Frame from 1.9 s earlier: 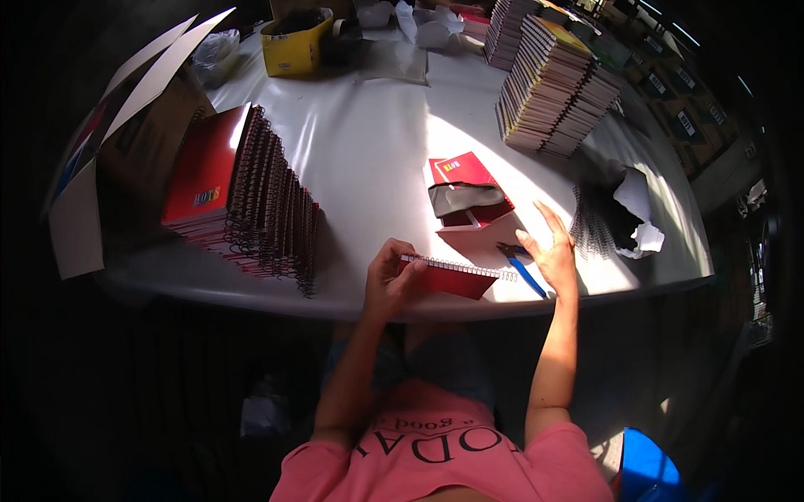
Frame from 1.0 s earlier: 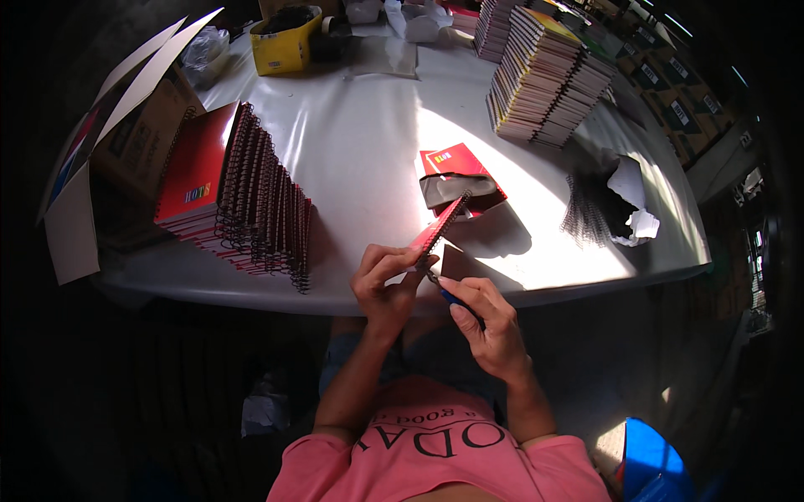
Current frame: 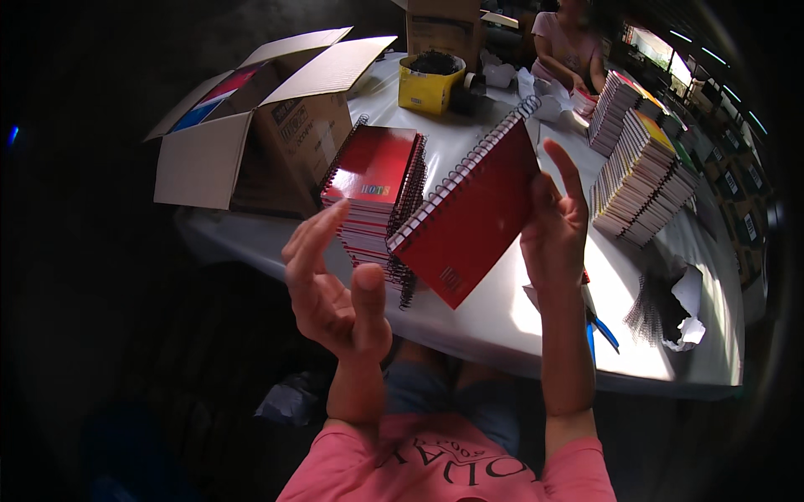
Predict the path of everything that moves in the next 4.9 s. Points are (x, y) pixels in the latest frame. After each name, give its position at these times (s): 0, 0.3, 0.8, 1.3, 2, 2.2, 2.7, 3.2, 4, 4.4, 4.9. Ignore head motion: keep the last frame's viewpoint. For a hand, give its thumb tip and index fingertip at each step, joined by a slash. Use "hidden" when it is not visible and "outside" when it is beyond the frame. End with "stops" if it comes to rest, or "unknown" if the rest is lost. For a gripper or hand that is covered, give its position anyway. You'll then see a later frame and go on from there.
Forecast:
black rubber pad: (550, 262) (550, 262) (550, 262) (550, 262) (552, 260) (496, 265) (470, 257) stops
red notebook: (469, 213) (512, 112) (379, 162) stops
red notebook: (558, 251) (558, 251) (558, 251) (558, 251) (568, 254) (597, 264) (556, 305) (522, 320) (517, 315) (519, 313) (510, 329)
left hand: (371, 258)/(317, 216) (341, 211)/(301, 179) (368, 197)/(336, 161) (310, 221)/(273, 191) (533, 274)/(533, 239) (481, 258)/(481, 239) (537, 317)/(543, 294) (528, 330)/(539, 302) (542, 333)/(534, 307) (548, 338)/(535, 300) (533, 345)/(513, 318)
right hand: (537, 181)/(544, 140) (501, 66)/(482, 41) (460, 110)/(467, 84) (547, 207)/(569, 186) (576, 277)/(594, 242) (613, 281)/(627, 261) (579, 328)/(592, 291) (658, 288)/(662, 273) (561, 329)/(557, 317) (565, 330)/(564, 308) (567, 303)/(559, 280)

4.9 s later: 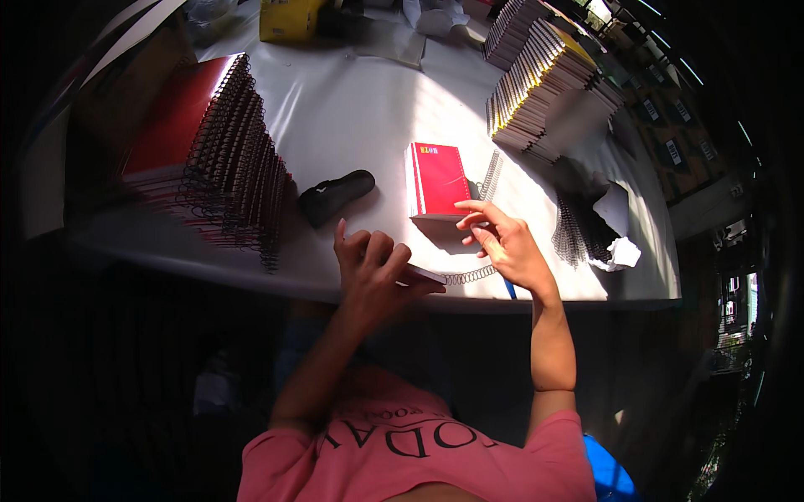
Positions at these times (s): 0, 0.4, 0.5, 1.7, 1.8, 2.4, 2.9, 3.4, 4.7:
blue-handled cutting pliers: (510, 287) (510, 287) (510, 287) (510, 287) (510, 287) (510, 287) (510, 287) (525, 263) (512, 261)
black rubber pad: (335, 197) (334, 190) (425, 186) (469, 272) (419, 266) (403, 274) (429, 183) (447, 187) (447, 187)
red notebook: (400, 274) (383, 274) (382, 275) (406, 271) (395, 263) (401, 268) (407, 261) (412, 249) (413, 239)
black spiral coil: (467, 276) (455, 295) (451, 288) (428, 275) (431, 281) (422, 271) (419, 249) (424, 237) (425, 209)
left hand: (435, 285)/(402, 258) (417, 289)/(385, 259) (420, 291)/(385, 263) (415, 275)/(377, 232) (416, 273)/(369, 224) (399, 251)/(359, 221) (384, 239)/(362, 219) (395, 245)/(343, 196) (355, 228)/(334, 192)
right hand: (468, 233)/(453, 207) (365, 199)/(336, 183) (425, 204)/(403, 183) (455, 265)/(432, 251) (444, 267)/(420, 256) (424, 253)/(400, 241) (457, 200)/(449, 171) (509, 280)/(522, 254) (495, 264)/(509, 243)

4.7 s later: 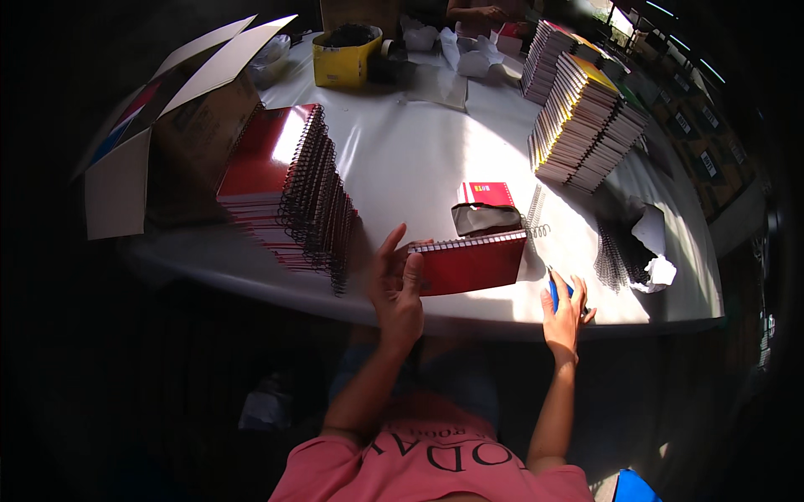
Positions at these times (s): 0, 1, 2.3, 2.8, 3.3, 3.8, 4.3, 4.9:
red notebook: (467, 265) (268, 146) stops
red notebook: (489, 202) (489, 202) (476, 284) (468, 290) (463, 292) (454, 295) (457, 293) (463, 302)
black spiral coil: (477, 240) (246, 141) hidden hidden hidden hidden hidden hidden
black spiral coil: (535, 207) (535, 207) (535, 207) (535, 207) (532, 249) (525, 301) (517, 310) (526, 324)
left hand: (418, 257)/(400, 226) (233, 174)/(231, 161) (468, 296)/(485, 259) (475, 296)/(490, 268) (501, 301)/(477, 284) (489, 308)/(470, 292) (493, 310)/(470, 283) (486, 313)/(461, 286)
right hand: (541, 293)/(555, 272) (300, 103)/(300, 94) (486, 286)/(480, 271) (506, 307)/(496, 281) (548, 197)/(556, 175) (512, 305)/(510, 291) (509, 306)/(510, 279) (517, 240)/(509, 223)

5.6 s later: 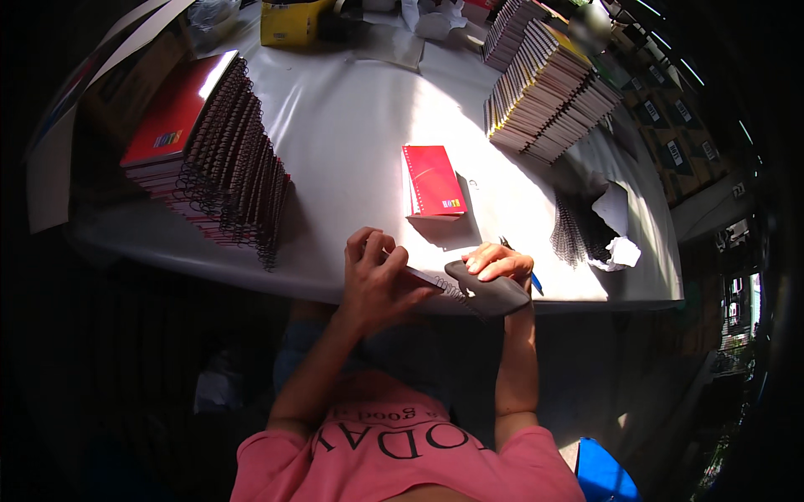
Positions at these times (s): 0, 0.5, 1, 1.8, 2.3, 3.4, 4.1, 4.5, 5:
blue-handled cutting pliers: (534, 279) (534, 279) (534, 279) (534, 279) (502, 271) (520, 265) stops
black rubber pad: (489, 289) (470, 296) (416, 275) (463, 166) (461, 155) stops
red notebook: (407, 279) (403, 266) (400, 271) (415, 267) (422, 243) (392, 206) (175, 127) (175, 103) (175, 103)
black spiral coil: (446, 286) (423, 274) (431, 287) (430, 258) (435, 237) (395, 174) hidden hidden hidden
left hand: (430, 289)/(396, 264) (417, 279)/(397, 252) (416, 278)/(377, 241) (391, 248)/(370, 229) (408, 258)/(365, 219) (317, 221)/(307, 193) (193, 162)/(130, 130) (162, 148)/(146, 124) (167, 311)/(126, 257)
right hand: (466, 285)/(461, 276) (461, 269)/(458, 266) (437, 263)/(427, 260) (491, 201)/(496, 173) (489, 282)/(496, 251) (452, 228)/(465, 180) (160, 108)/(132, 125) (243, 64)/(252, 34) (438, 197)/(470, 168)

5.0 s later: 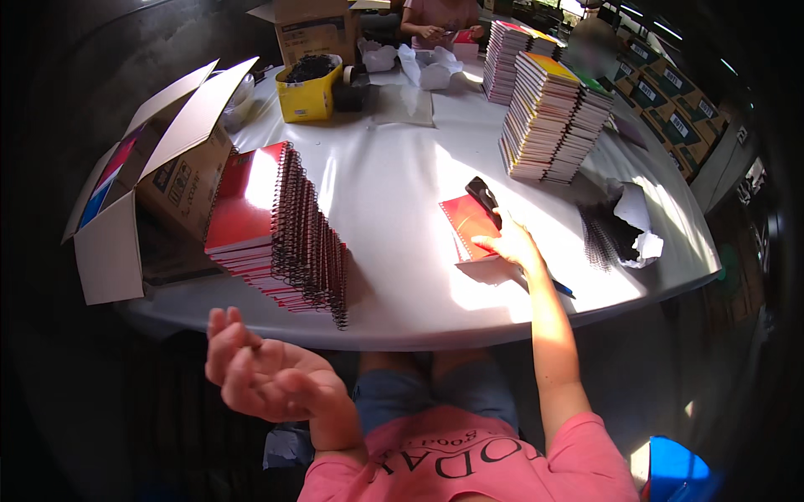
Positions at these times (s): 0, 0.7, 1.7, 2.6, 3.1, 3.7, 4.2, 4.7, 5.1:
black rubber pad: (484, 200) (484, 200) (484, 200) (484, 200) (500, 196) (517, 299) (478, 315) (461, 281) (443, 284)
red notebook: (472, 226) (457, 243) (442, 300) (449, 296) (455, 304) (458, 310) (450, 308) (460, 307) (463, 308)
black spiral coil: hidden hidden (512, 291) (503, 301) (524, 325) (496, 317) (508, 322) (478, 306) (474, 304)
left hand: (289, 364)/(242, 327) (446, 255)/(442, 242) (476, 305)/(454, 292) (479, 308)/(455, 283) (473, 313)/(452, 291) (473, 319)/(451, 294) (468, 315)/(446, 296) (465, 305)/(418, 274) (463, 306)/(419, 277)
right hand: (477, 242)/(499, 208) (478, 280)/(495, 226) (509, 289)/(505, 276) (495, 298)/(490, 272) (506, 204)/(513, 179) (518, 303)/(504, 303) (504, 300)/(487, 291) (480, 289)/(467, 279) (470, 277)/(451, 266)

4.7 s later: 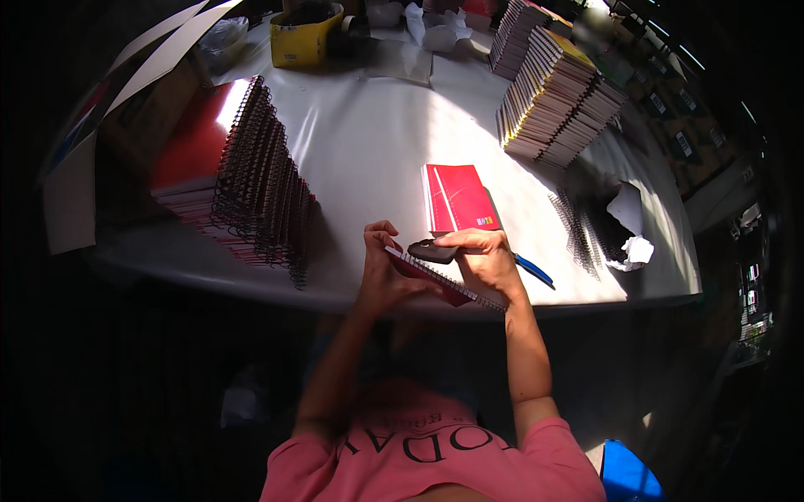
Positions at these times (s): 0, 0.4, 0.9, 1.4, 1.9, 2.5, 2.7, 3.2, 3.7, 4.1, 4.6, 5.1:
blue-handled cutting pliers: (529, 266) (529, 266) (510, 275) (450, 296) (461, 304) (540, 262) stops
black rubber pad: (433, 251) (414, 252) (476, 199) stops
red notebook: (430, 279) (433, 280) (431, 264) (423, 265) (422, 254) (345, 223) (205, 104) (199, 134) stops
red notebook: (464, 198) (464, 198) (464, 198) (464, 198) (464, 198) hidden hidden hidden (472, 208) (494, 169) (486, 214) (414, 274)
black spiral coil: (450, 280) (446, 278) (446, 255) (439, 258) (432, 244) (331, 175) (159, 99) (173, 132) (173, 132) (173, 132) hidden hidden
left hand: (435, 277)/(389, 238) (434, 278)/(389, 241) (418, 266)/(398, 250) (414, 272)/(401, 261) (403, 264)/(378, 250) (273, 299)/(228, 267) (122, 233)/(99, 201) (168, 190)/(145, 169) (453, 260)/(434, 218) (465, 242)/(443, 205) (435, 219)/(439, 194) (449, 277)/(412, 257)
right hand: (455, 262)/(441, 249) (444, 248)/(425, 233) (508, 290)/(521, 264) (439, 322)/(438, 285) (464, 312)/(462, 280) (440, 170)/(464, 102) (277, 27)/(288, 10) (306, 64)/(317, 45) (465, 199)/(469, 191) (490, 168)/(494, 160) (482, 241)/(497, 193) (572, 212)/(572, 207)

